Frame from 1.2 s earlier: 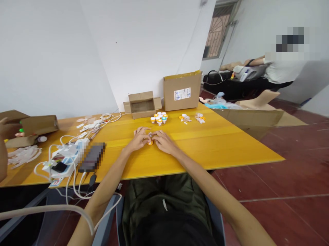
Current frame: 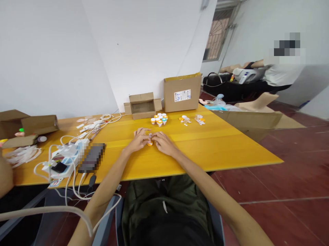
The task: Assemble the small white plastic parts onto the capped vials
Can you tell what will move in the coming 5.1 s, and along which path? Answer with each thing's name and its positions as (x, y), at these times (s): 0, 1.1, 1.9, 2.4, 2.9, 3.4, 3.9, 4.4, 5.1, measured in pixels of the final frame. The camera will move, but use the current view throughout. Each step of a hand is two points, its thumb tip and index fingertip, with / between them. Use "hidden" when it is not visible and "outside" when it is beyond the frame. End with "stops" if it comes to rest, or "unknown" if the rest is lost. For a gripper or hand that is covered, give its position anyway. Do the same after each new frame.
right hand: (155, 142)/(149, 144) (155, 143)/(147, 143) (156, 142)/(150, 144) (156, 142)/(150, 144) (156, 141)/(150, 144) (156, 142)/(150, 144) (159, 139)/(155, 139) (155, 141)/(150, 141) (156, 141)/(151, 141)

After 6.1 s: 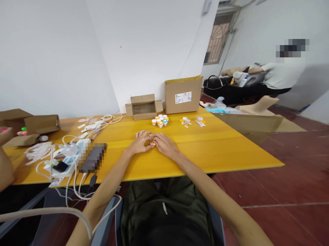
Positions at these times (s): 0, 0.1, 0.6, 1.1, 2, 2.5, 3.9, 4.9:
left hand: (154, 146)/(153, 144) (154, 147)/(154, 144) (154, 147)/(155, 143) (153, 146)/(155, 142) (154, 147)/(156, 141) (154, 147)/(154, 144) (154, 147)/(155, 143) (146, 137)/(147, 134)

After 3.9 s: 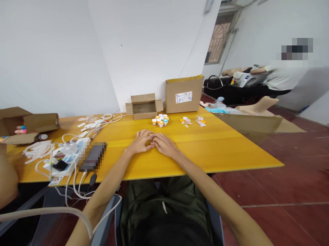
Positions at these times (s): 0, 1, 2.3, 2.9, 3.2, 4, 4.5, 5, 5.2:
round white plastic cap: hidden (141, 137) (150, 139) stops
left hand: (154, 146)/(155, 143) (146, 136)/(147, 133) (153, 136)/(149, 143) (153, 135)/(149, 143) (153, 134)/(148, 143) (152, 133)/(148, 141) (153, 135)/(150, 139) stops
right hand: (152, 142)/(150, 144) (153, 141)/(151, 144) (153, 140)/(149, 139) (153, 138)/(149, 137) (154, 138)/(149, 137) (155, 137)/(149, 136) (155, 137)/(150, 137) stops

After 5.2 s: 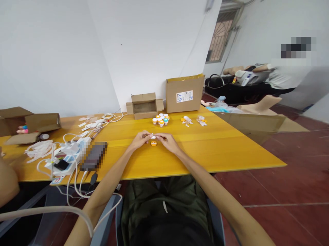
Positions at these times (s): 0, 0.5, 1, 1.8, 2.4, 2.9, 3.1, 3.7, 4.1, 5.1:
left hand: (154, 136)/(152, 139) (154, 140)/(153, 140) (153, 142)/(152, 140) (155, 143)/(152, 141) (155, 145)/(152, 142) (155, 144)/(152, 143) (156, 144)/(153, 143) (152, 137)/(151, 138) (145, 131)/(145, 133) (146, 138)/(150, 138)
right hand: (156, 137)/(151, 138) (154, 138)/(154, 139) (153, 140)/(154, 141) (153, 140)/(154, 142) (153, 141)/(153, 142) (154, 142)/(154, 143) (154, 141)/(153, 142) (152, 141)/(152, 139) (152, 146)/(150, 141) (150, 144)/(150, 136)

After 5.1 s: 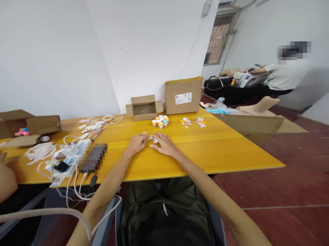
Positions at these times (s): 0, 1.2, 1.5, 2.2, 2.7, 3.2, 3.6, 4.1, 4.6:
left hand: (145, 140)/(149, 140) (145, 137)/(146, 137) (145, 136)/(146, 137) (149, 133)/(146, 134) (153, 137)/(150, 137) (152, 137)/(149, 136) (152, 137)/(148, 136) (151, 137)/(150, 136) (153, 138)/(151, 137)
right hand: (150, 146)/(149, 138) (147, 148)/(148, 142) (146, 147)/(147, 140) (154, 139)/(151, 140) stops

